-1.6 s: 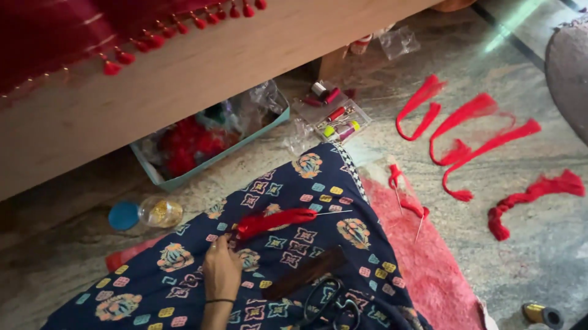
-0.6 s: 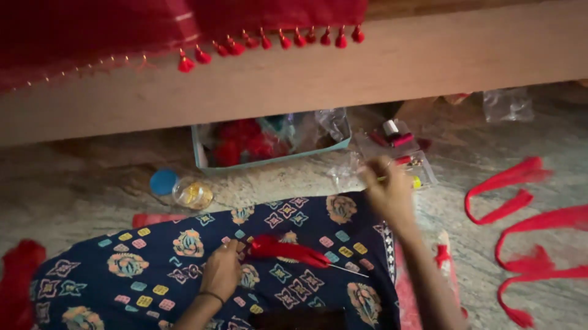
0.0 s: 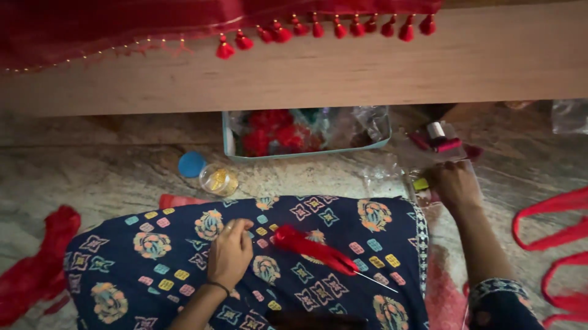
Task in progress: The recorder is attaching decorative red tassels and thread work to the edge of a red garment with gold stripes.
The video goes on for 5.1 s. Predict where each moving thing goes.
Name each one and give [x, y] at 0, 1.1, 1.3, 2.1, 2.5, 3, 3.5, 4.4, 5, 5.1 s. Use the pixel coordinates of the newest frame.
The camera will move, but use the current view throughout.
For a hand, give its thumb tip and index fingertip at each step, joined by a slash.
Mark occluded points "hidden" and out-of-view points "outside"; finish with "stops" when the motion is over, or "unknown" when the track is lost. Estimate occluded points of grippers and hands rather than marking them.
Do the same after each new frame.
red thread spool: hidden [277, 223] [263, 222] [210, 217] [194, 208] [193, 211] [206, 209] [226, 200] stops
left hand: [243, 232]/[248, 225] [275, 229]/[277, 207] [261, 227]/[260, 202] [211, 217]/[206, 198] [193, 208]/[184, 188] [189, 209]/[183, 193] [197, 197]/[197, 187] [217, 223]/[224, 224] [229, 226]/[214, 224] [234, 224]/[228, 224]
right hand: [434, 178]/[429, 174] [304, 215]/[302, 214] [330, 195]/[332, 195] [235, 228]/[237, 227] [221, 236]/[221, 215] [213, 220]/[213, 219] [240, 214]/[238, 205] [227, 203]/[222, 187] stops

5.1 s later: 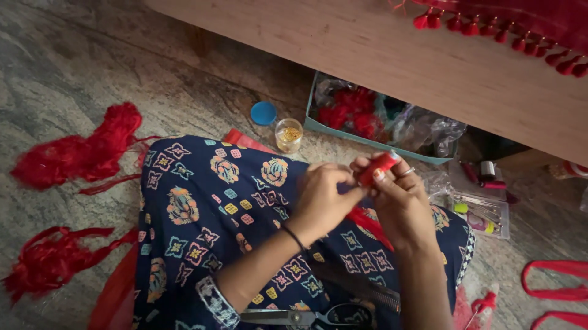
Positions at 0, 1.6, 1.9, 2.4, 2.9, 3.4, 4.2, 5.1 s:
red thread spool: [379, 169] hidden [361, 243] [361, 221] [421, 239] hidden hidden [390, 191]
right hand: [379, 171]/[376, 156] [489, 253]/[487, 270] [348, 249]/[354, 239] [344, 231]/[338, 232] [412, 234]/[403, 242] [443, 249]/[432, 246] [399, 240]/[403, 229] [368, 199]/[362, 194]

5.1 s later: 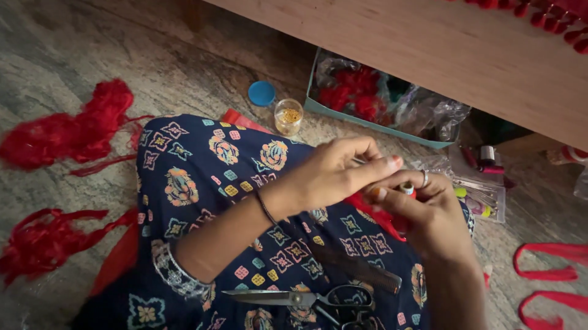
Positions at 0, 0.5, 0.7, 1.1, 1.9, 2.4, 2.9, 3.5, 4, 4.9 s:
red thread spool: [406, 193] [433, 189] [437, 190] [441, 189] [383, 207] [348, 218] stops
left hand: [391, 165]/[383, 177] [395, 183]/[392, 161] [400, 177]/[393, 167] [393, 175]/[379, 184] [393, 177]/[397, 179] [395, 185]/[385, 199] [385, 193]/[385, 196] [389, 190]/[391, 191] [386, 184]/[383, 191] [375, 155]/[376, 153]
right hand: [383, 199]/[376, 193] [411, 184]/[402, 177] [413, 185]/[405, 176] [410, 183]/[407, 177] [420, 200]/[419, 179] [401, 205]/[400, 197] [413, 207]/[408, 205] [401, 206]/[401, 191] [419, 218]/[415, 214] [372, 207]/[362, 204]

